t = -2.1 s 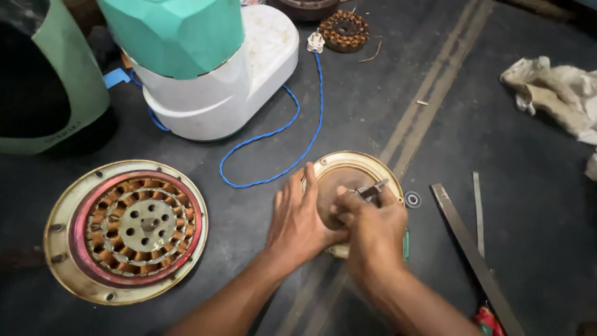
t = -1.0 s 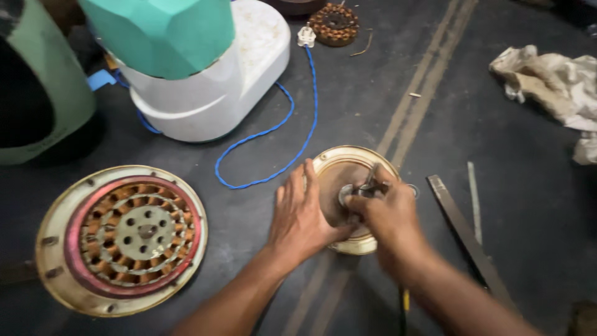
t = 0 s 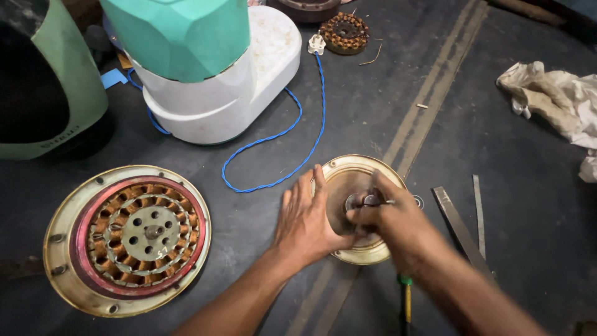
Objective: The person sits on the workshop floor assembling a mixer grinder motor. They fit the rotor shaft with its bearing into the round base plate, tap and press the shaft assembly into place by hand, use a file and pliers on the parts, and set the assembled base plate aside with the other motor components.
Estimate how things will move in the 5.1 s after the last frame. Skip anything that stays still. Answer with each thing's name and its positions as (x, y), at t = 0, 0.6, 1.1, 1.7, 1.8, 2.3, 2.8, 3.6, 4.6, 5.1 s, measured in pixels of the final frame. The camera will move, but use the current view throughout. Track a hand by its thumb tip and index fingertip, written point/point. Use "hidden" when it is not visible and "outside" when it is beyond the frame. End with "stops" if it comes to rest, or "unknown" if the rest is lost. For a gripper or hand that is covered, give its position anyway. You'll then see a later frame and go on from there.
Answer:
left hand: (357, 241)/(316, 165) (361, 243)/(314, 167) (353, 226)/(316, 166) (363, 242)/(318, 166) (360, 241)/(318, 167) (362, 238)/(320, 166) (364, 243)/(323, 165) (358, 240)/(325, 163) (363, 238)/(322, 162) (340, 226)/(324, 161)
right hand: (350, 210)/(355, 181) (379, 223)/(441, 186) (365, 214)/(376, 191) (388, 197)/(398, 138) (398, 218)/(435, 180) (364, 210)/(364, 176) (385, 213)/(393, 166) (378, 211)/(344, 202) (377, 209)/(348, 180) (374, 228)/(369, 168)

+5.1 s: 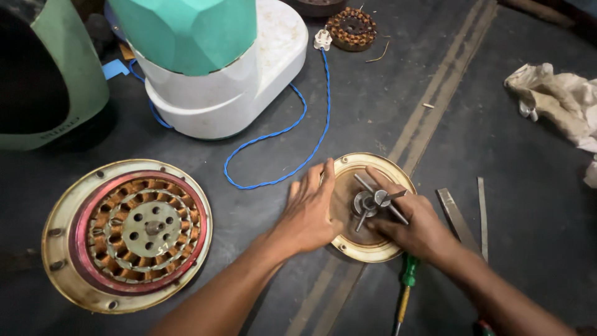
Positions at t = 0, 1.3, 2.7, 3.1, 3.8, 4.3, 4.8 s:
left hand: (341, 225)/(327, 159) (361, 236)/(328, 159) (357, 232)/(328, 160) (352, 255)/(341, 183) (351, 265)/(340, 213) (362, 262)/(353, 209) (360, 269)/(350, 200)
right hand: (376, 228)/(372, 168) (382, 222)/(347, 199) (373, 208)/(374, 187) (379, 223)/(367, 165) (342, 202)/(348, 203) (360, 206)/(371, 182) (356, 212)/(389, 207)

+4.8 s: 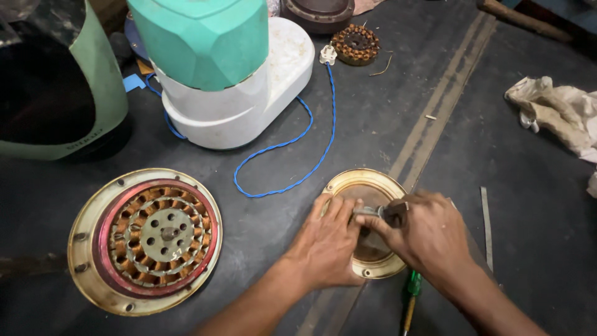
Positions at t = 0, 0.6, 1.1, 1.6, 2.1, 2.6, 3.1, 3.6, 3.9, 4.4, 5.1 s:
left hand: (365, 278)/(355, 209) (370, 275)/(355, 212) (343, 225)/(337, 170) (327, 208)/(321, 184) (328, 207)/(321, 179) (345, 210)/(351, 188) (341, 206)/(347, 203) (344, 215)/(347, 211) (342, 215)/(348, 211) (356, 234)/(333, 168) (370, 245)/(324, 196)
right hand: (361, 221)/(393, 215) (370, 211)/(380, 206) (390, 245)/(395, 215) (356, 237)/(368, 214) (365, 240)/(381, 213) (371, 223)/(387, 211) (389, 223)/(361, 211) (408, 221)/(399, 215) (375, 207)/(371, 200) (360, 225)/(353, 198) (387, 237)/(377, 194)

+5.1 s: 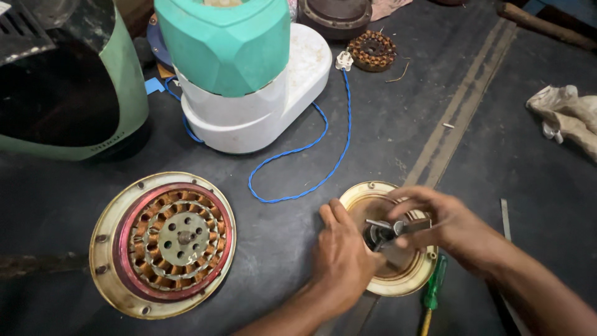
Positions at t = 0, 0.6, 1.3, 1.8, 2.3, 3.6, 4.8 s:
round cream base plate: (386, 238) (383, 236) (385, 234) (386, 237) (390, 243) (368, 233) (368, 231)
metal T-handle bearing puller: (390, 231) (410, 222) (393, 222) (384, 228) (391, 233) (372, 227) (378, 217)
left hand: (383, 254)/(336, 203) (357, 227)/(331, 212) (379, 255)/(333, 189) (376, 258)/(338, 188) (377, 263)/(339, 196) (355, 249)/(312, 202) (350, 241)/(314, 208)
right hand: (400, 247)/(391, 202) (387, 190)/(406, 202) (376, 226)/(395, 219) (386, 221)/(376, 210) (397, 246)/(372, 217) (378, 232)/(406, 198) (382, 226)/(377, 208)

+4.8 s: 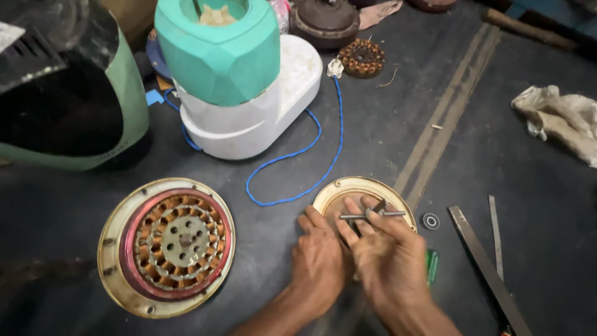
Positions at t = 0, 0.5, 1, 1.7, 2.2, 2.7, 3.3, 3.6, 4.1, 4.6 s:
round cream base plate: (364, 231) (357, 224) (354, 222) (358, 221) (354, 219) (357, 219) stops
metal T-handle bearing puller: (371, 216) (361, 212) (365, 219) (370, 220) (371, 214) (367, 218) (362, 217) (359, 217) (414, 210) (430, 231)
left hand: (347, 241)/(311, 210) (345, 249)/(305, 187) (344, 248)/(306, 183) (357, 249)/(303, 189) (359, 244)/(302, 188) (346, 243)/(307, 180) (352, 245)/(306, 185) (346, 242)/(310, 183) (355, 218)/(305, 180) (343, 208)/(307, 182)
right hand: (375, 224)/(371, 208) (350, 225)/(326, 209) (376, 223)/(353, 202) (373, 226)/(369, 207) (353, 223)/(376, 216) (384, 223)/(351, 224) (363, 234)/(344, 202) (383, 224)/(343, 216) (429, 227)/(422, 210) (414, 252)/(395, 225)

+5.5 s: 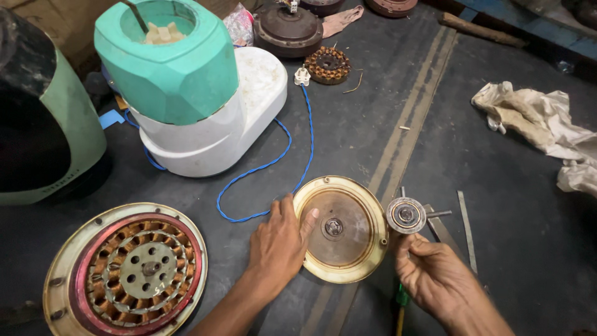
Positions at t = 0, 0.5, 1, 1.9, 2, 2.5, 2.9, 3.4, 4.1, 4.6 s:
round cream base plate: (339, 229) (339, 229) (359, 209) (317, 227) (319, 228) stops
metal T-handle bearing puller: (407, 216) (415, 171) (396, 181) (396, 181) (396, 181) (396, 181) (396, 181) (396, 181) (396, 181) (408, 175)
green-handled screwdriver: (402, 302) (402, 302) (402, 302) (438, 272) (447, 250) (370, 222) (366, 210) (361, 210) (450, 255) (402, 295)
left hand: (315, 213)/(288, 198) (302, 214)/(290, 210) (296, 204)/(298, 189) (276, 195)/(274, 199) (278, 194)/(275, 200) (279, 193)/(275, 202) (281, 194)/(277, 203) (281, 196)/(278, 203) (281, 196)/(276, 203) (297, 199)/(288, 187)
right hand: (408, 237)/(400, 224) (442, 187)/(431, 186) (404, 214)/(407, 204) (439, 255)/(455, 220) (474, 235)/(496, 212) (396, 220)/(420, 210) (390, 201)/(405, 186) (375, 208)/(397, 193) (450, 233)/(467, 203) (397, 185)/(421, 189)

